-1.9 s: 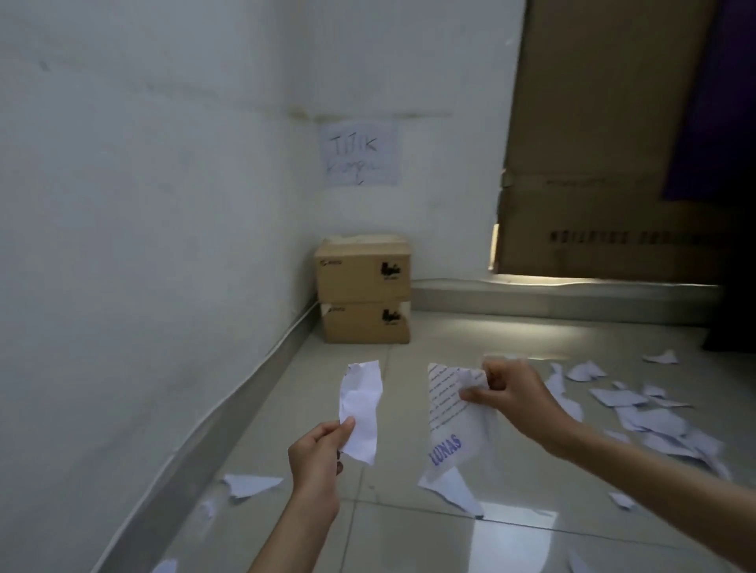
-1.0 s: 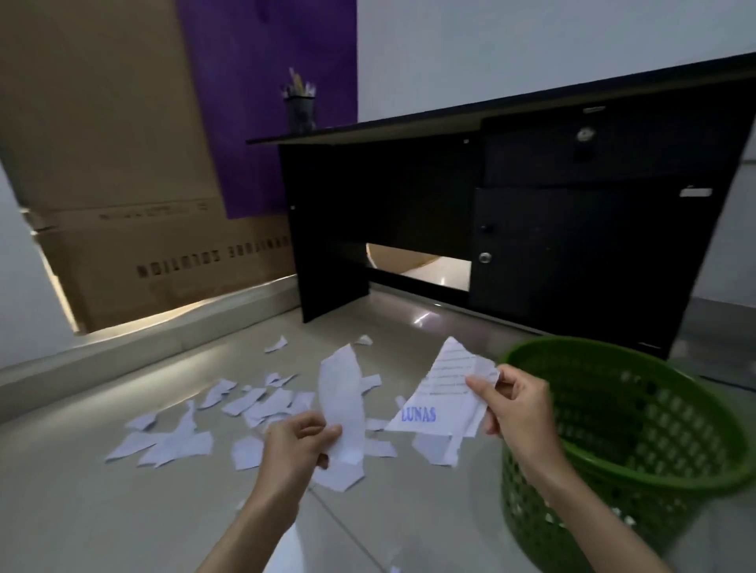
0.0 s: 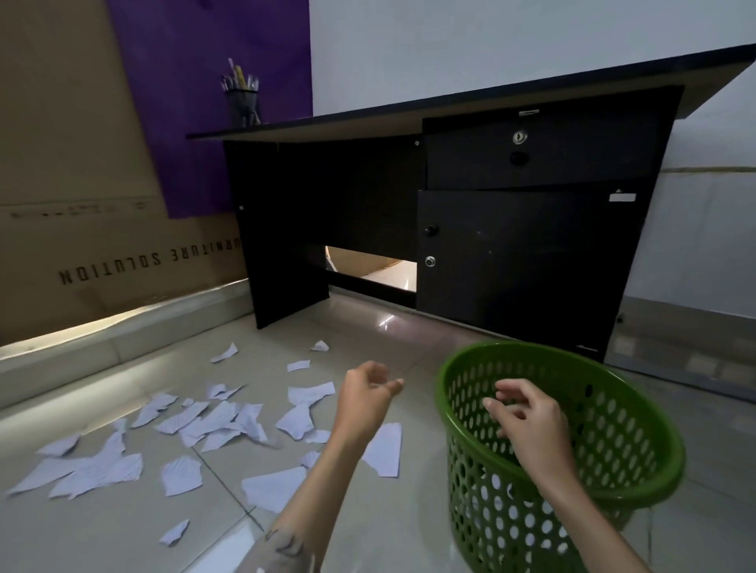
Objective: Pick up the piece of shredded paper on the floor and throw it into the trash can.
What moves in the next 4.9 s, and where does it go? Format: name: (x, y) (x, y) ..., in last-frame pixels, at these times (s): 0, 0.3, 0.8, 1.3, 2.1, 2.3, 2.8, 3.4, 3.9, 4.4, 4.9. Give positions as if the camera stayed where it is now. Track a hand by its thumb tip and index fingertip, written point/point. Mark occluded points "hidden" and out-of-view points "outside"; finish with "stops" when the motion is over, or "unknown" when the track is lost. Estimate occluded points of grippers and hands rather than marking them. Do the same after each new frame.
left hand: (401, 376)/(390, 368) (315, 413)/(310, 404) outside unknown
right hand: (485, 398)/(493, 383) (372, 418)/(372, 413) outside outside outside outside outside unknown

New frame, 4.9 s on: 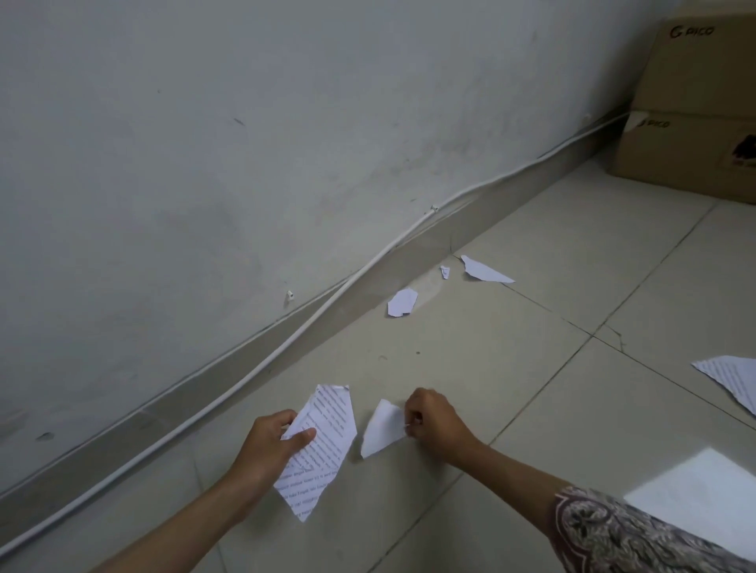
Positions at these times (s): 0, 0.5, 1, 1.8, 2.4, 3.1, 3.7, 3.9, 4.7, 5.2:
large printed paper scrap: (313, 467) (340, 463) (733, 456) hidden hidden hidden hidden hidden hidden hidden
printed paper strip: (330, 425) (361, 425) (732, 410) hidden hidden hidden hidden hidden hidden hidden
blank triangular paper scrap: (384, 428) (456, 427) outside hidden hidden hidden hidden hidden hidden hidden
small squarish paper scrap: (476, 474) (484, 443) hidden hidden hidden hidden hidden hidden hidden hidden
left hand: (313, 428)/(316, 434) (342, 426)/(337, 437) (676, 401)/(700, 421) unknown
right hand: (412, 424)/(412, 425) (471, 435)/(469, 413) outside unknown

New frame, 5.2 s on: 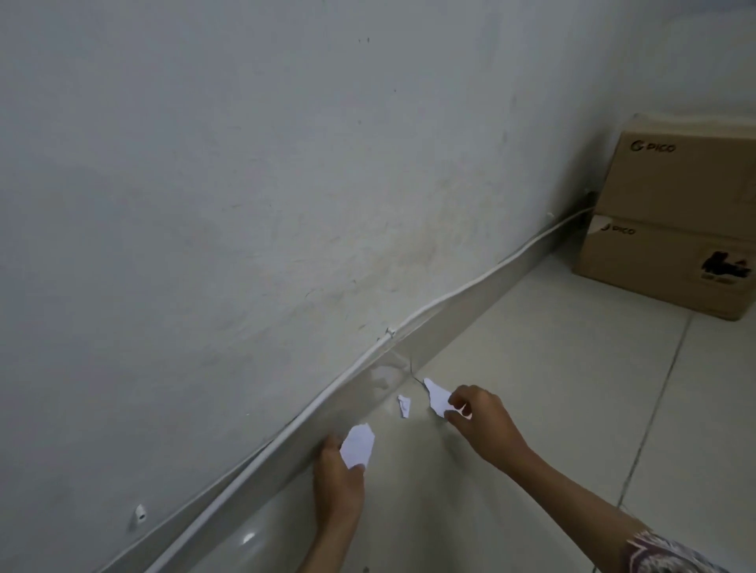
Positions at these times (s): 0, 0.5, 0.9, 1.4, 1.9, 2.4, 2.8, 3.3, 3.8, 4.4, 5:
small hexagonal paper scrap: (357, 445) (351, 450) (351, 451) (358, 447) (416, 429) outside hidden hidden hidden hidden hidden
pointed white paper scrap: (441, 399) (441, 399) (438, 398) (436, 400) (531, 481) outside hidden hidden hidden hidden hidden
left hand: (357, 473)/(348, 457) (358, 467)/(357, 457) (357, 469)/(359, 451) (363, 462)/(368, 450) (417, 447)/(423, 440) outside unknown
right hand: (447, 409)/(451, 404) (395, 405)/(386, 404) (433, 386)/(441, 400) (459, 408)/(444, 393) (543, 447)/(525, 450) outside unknown

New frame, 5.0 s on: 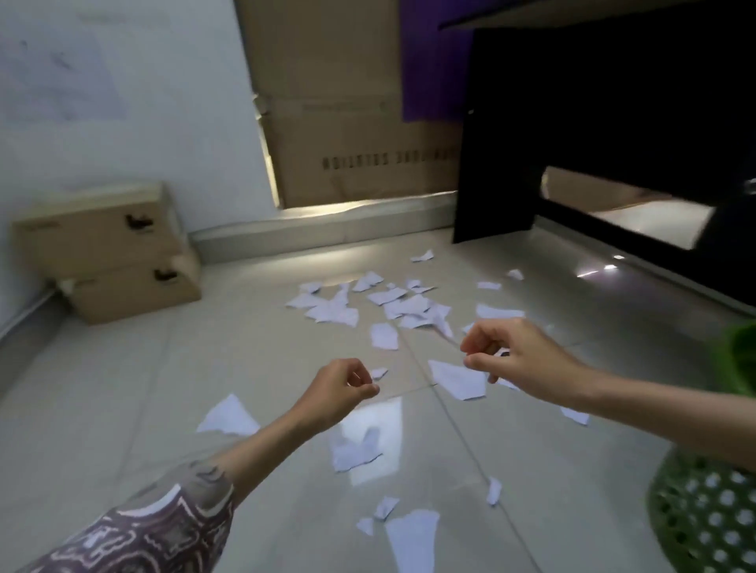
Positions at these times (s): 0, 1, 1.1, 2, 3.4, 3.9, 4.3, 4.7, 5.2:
long tapered paper scrap: (413, 540) (408, 567) (406, 565) (319, 500) (343, 482) (360, 476) (409, 411) (595, 336) outside
small folded paper scrap: (386, 508) (386, 508) (386, 508) (385, 509) (491, 496) (491, 498) (486, 398) (717, 358) outside
left hand: (378, 385)/(370, 392) (323, 545)/(313, 539) (336, 524)/(326, 521) (313, 502)/(305, 510) (337, 481)/(337, 488) (356, 472)/(350, 487) (400, 416)/(399, 435) (580, 342)/(584, 359) outside
right hand: (465, 357)/(466, 359) (400, 549)/(398, 511) (401, 548)/(398, 517) (380, 509)/(367, 502) (485, 488)/(480, 492) (495, 494)/(483, 497) (480, 394)/(479, 380) (713, 349)/(726, 335) outside

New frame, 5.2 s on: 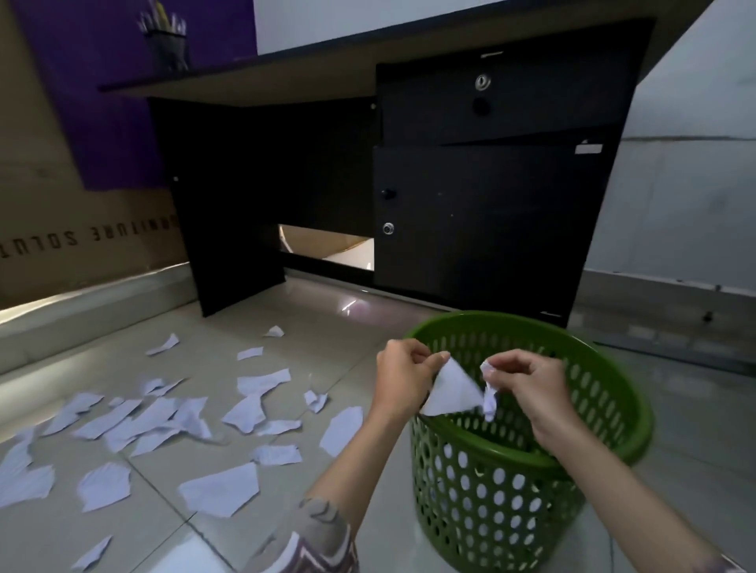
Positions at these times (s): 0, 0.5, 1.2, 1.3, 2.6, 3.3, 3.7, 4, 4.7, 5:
jagged printed paper scrap: outside outside outside outside outside outside outside outside outside (94, 378)
small printed paper scrap: (92, 553) (92, 553) (92, 553) (92, 553) (92, 553) (70, 572) outside outside (120, 423) (212, 346)
triangular printed paper scrap: outside outside outside outside outside outside outside outside outside (85, 374)
left hand: (445, 347)/(435, 355) (349, 360)/(341, 354) outside outside outside outside outside outside outside (85, 396)/(66, 397)
right hand: (482, 369)/(483, 362) (421, 340)/(417, 336) (122, 493)/(107, 499) (97, 521)/(81, 529) outside outside outside/(89, 570) outside (113, 437)/(114, 423) (206, 363)/(208, 347)

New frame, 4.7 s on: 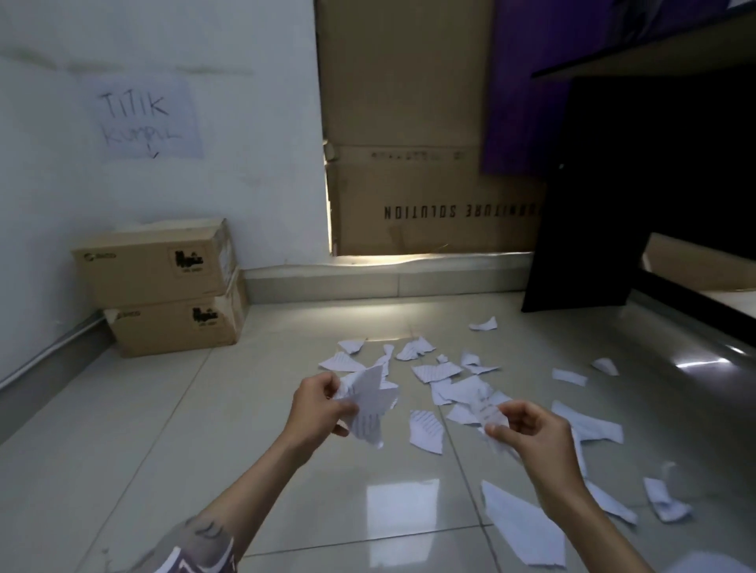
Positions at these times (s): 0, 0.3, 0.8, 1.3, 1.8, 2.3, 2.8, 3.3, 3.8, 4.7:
jagged printed paper scrap: (369, 402) (528, 386) outside outside hidden hidden hidden hidden hidden hidden
small printed paper scrap: (494, 416) (663, 410) outside hidden hidden hidden hidden hidden hidden hidden
triangular printed paper scrap: (365, 413) (516, 370) outside outside hidden hidden hidden hidden hidden hidden
large angular white paper scrap: (522, 525) (522, 525) (522, 525) (522, 525) (522, 525) (522, 525) (538, 534) (532, 505) (530, 432) (625, 448)
broad white paper scrap: (712, 564) (712, 564) (712, 564) (712, 564) (712, 564) (712, 564) (712, 564) (712, 564) outside outside
left hand: (350, 409)/(341, 401) (499, 387)/(482, 378) outside outside outside (598, 503)/(587, 497) (540, 540)/(522, 485) (523, 494)/(519, 482) (523, 425)/(520, 429) (608, 435)/(601, 437)
right hand: (485, 426)/(493, 415) (646, 428)/(664, 412) outside outside outside outside outside outside outside (749, 539)/(738, 520)

